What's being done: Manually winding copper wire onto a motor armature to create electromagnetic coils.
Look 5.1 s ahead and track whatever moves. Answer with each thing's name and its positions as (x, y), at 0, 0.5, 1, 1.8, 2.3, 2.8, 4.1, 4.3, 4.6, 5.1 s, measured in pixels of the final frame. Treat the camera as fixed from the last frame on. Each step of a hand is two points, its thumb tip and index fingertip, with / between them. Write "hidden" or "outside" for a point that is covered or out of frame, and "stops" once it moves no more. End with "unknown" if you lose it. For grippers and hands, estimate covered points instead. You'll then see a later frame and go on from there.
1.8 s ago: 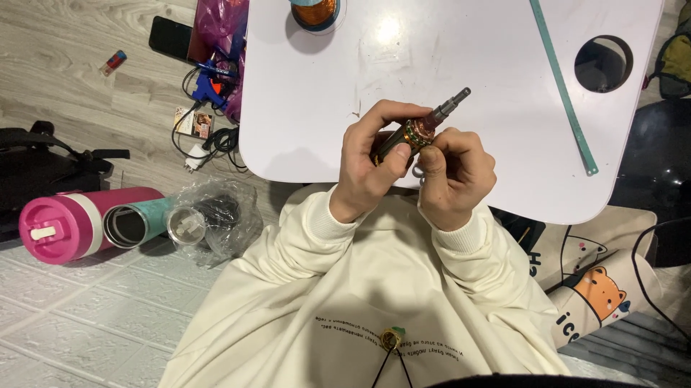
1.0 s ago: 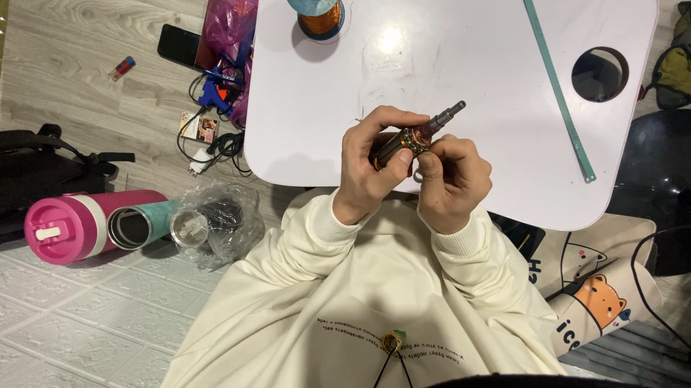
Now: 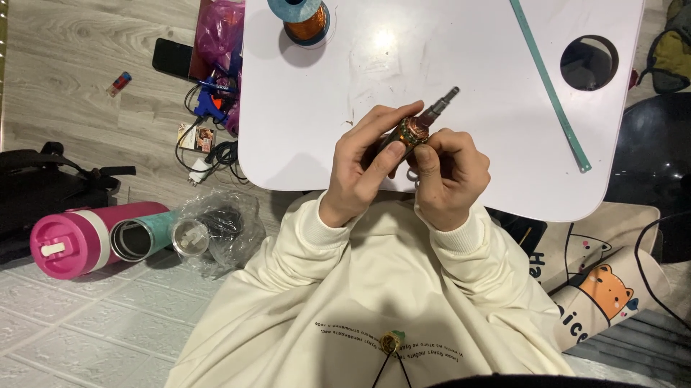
motor armature with steel shaft: (410, 131) (407, 133) (405, 135) (402, 137) (406, 134) (413, 137) (410, 142) (408, 143) (408, 143) (403, 150)
left hand: (402, 142)/(417, 106) (397, 149)/(415, 112) (399, 150)/(417, 117) (404, 159)/(417, 122) (400, 146)/(416, 121) (394, 132)/(422, 111) (394, 141)/(420, 123) (395, 153)/(417, 125) (395, 150)/(419, 127) (388, 144)/(416, 128)

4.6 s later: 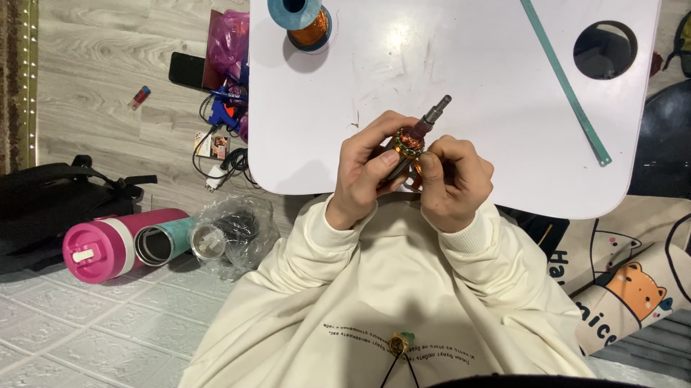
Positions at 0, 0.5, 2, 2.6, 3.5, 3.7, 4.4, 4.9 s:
left hand: (394, 150)/(419, 125) (387, 145)/(416, 126) (396, 151)/(418, 117) (401, 144)/(423, 115) (403, 149)/(420, 123) (403, 139)/(421, 119) (408, 153)/(424, 114) (399, 150)/(415, 121)

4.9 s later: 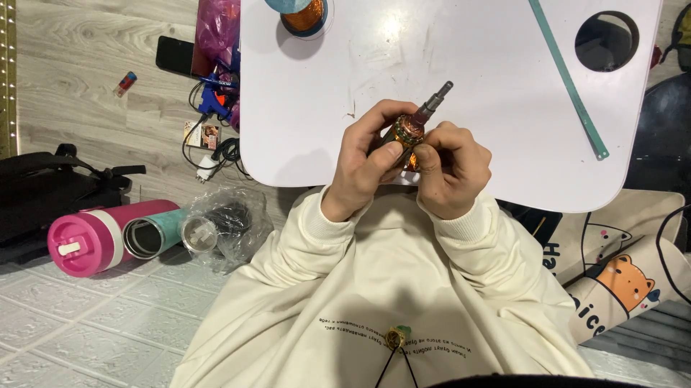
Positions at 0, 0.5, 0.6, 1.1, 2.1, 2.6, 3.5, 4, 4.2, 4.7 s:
motor armature with steel shaft: (407, 130) (413, 121) (407, 123) (400, 129) (401, 121) (399, 125) (379, 122) (374, 114) (376, 117) (383, 123)
left hand: (398, 142)/(414, 112) (404, 134)/(423, 95) (402, 143)/(418, 105) (399, 148)/(417, 114) (399, 134)/(416, 93) (407, 134)/(413, 95) (386, 133)/(391, 94) (383, 124)/(385, 86) (384, 125)/(389, 87) (391, 134)/(393, 94)
right hand: (418, 138)/(420, 149) (425, 130)/(426, 140) (422, 131)/(423, 143) (418, 134)/(419, 147) (423, 136)/(425, 143) (414, 134)/(414, 139) (428, 146)/(424, 152) (400, 146)/(407, 114) (387, 138)/(390, 131) (394, 132)/(402, 137)

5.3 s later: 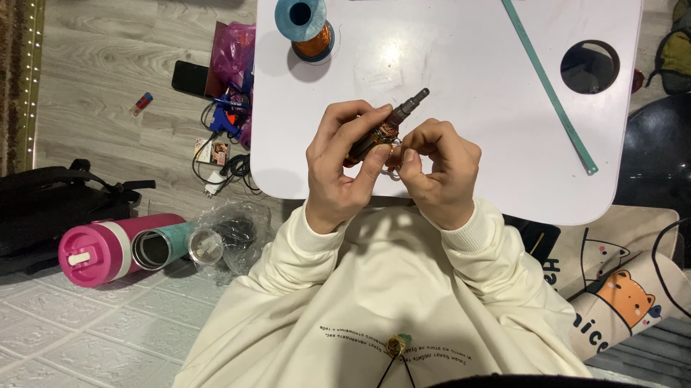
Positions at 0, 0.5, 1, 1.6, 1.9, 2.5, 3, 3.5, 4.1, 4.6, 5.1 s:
motor armature with steel shaft: (381, 133) (370, 124) (366, 123) (349, 119) (345, 118) (337, 114) (339, 113) (334, 115) (347, 118) (386, 136) (390, 139)
thin copper wire strand: hidden hidden (393, 137) (390, 137) (392, 136) (397, 127) (400, 123) (401, 123) hidden hidden hidden
left hand: (389, 140)/(390, 105) (377, 136)/(378, 100) (373, 133)/(371, 99) (357, 129)/(355, 91) (353, 127)/(350, 88) (345, 121)/(342, 85) (346, 122)/(343, 86) (339, 123)/(335, 87) (352, 131)/(351, 94) (381, 147)/(395, 112) (381, 148)/(397, 114)
right hand: (407, 144)/(412, 152) (422, 145)/(425, 155) (435, 145)/(440, 152) (444, 146)/(446, 154) (448, 144)/(451, 151) (461, 132)/(461, 138) (468, 124)/(467, 129) (470, 124)/(469, 128) (463, 142)/(472, 106) (397, 148)/(399, 150) (406, 148)/(408, 151)

